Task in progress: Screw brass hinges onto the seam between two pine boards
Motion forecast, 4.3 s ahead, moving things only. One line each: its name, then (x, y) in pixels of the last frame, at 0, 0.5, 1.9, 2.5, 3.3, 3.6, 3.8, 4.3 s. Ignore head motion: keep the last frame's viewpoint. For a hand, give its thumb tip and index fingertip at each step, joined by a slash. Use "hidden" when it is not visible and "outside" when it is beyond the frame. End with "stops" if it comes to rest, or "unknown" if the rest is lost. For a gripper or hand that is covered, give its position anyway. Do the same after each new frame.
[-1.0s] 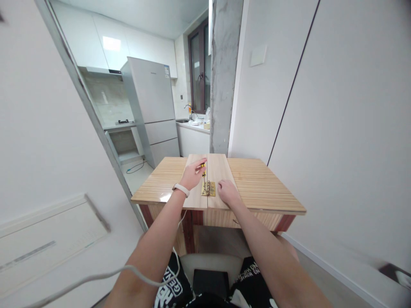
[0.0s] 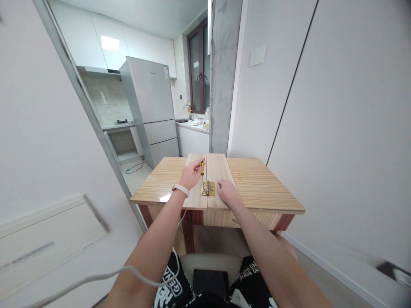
yellow and black screwdriver: (202, 173) (203, 172) (202, 173) (201, 173) (196, 167) (190, 165) (184, 164) (181, 165)
small metal screw: (204, 191) (204, 191) (204, 191) (203, 190) (203, 181) (199, 177) (197, 177) (195, 177)
left hand: (204, 167)/(206, 159) (204, 168)/(207, 160) (205, 167)/(208, 161) (204, 167)/(203, 161) (197, 161)/(196, 156) (189, 159)/(188, 154) (183, 158)/(182, 153) (181, 159)/(179, 154)
right hand: (219, 185)/(218, 186) (219, 185)/(218, 186) (219, 185)/(218, 187) (219, 185)/(218, 187) (204, 182)/(204, 177) (198, 179)/(198, 178) stops

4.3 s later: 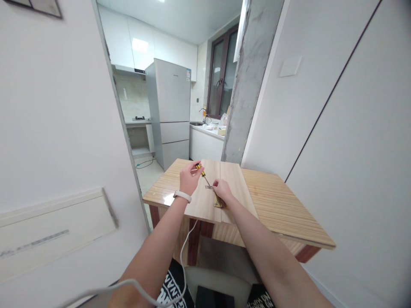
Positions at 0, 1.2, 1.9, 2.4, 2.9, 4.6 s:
yellow and black screwdriver: (203, 174) (242, 181) (234, 186) (233, 187) (232, 188) hidden
left hand: (203, 168)/(202, 162) (207, 196)/(210, 190) (209, 198)/(210, 195) (210, 199)/(212, 198) stops
right hand: (215, 187)/(214, 187) (240, 182)/(241, 172) (233, 183)/(231, 179) (230, 172)/(225, 175) (230, 170)/(226, 181) unknown

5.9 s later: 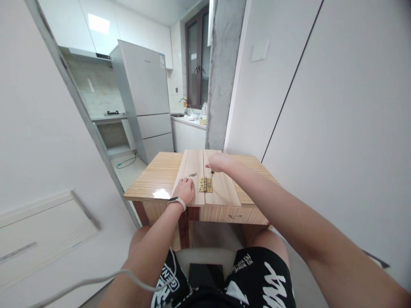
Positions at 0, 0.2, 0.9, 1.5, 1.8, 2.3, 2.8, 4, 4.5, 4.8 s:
right hand: (205, 168)/(211, 164) (206, 170)/(211, 165) (205, 167)/(211, 164) (213, 172)/(210, 171) (205, 168)/(211, 165) (210, 172)/(211, 168) (204, 167)/(211, 164) stops

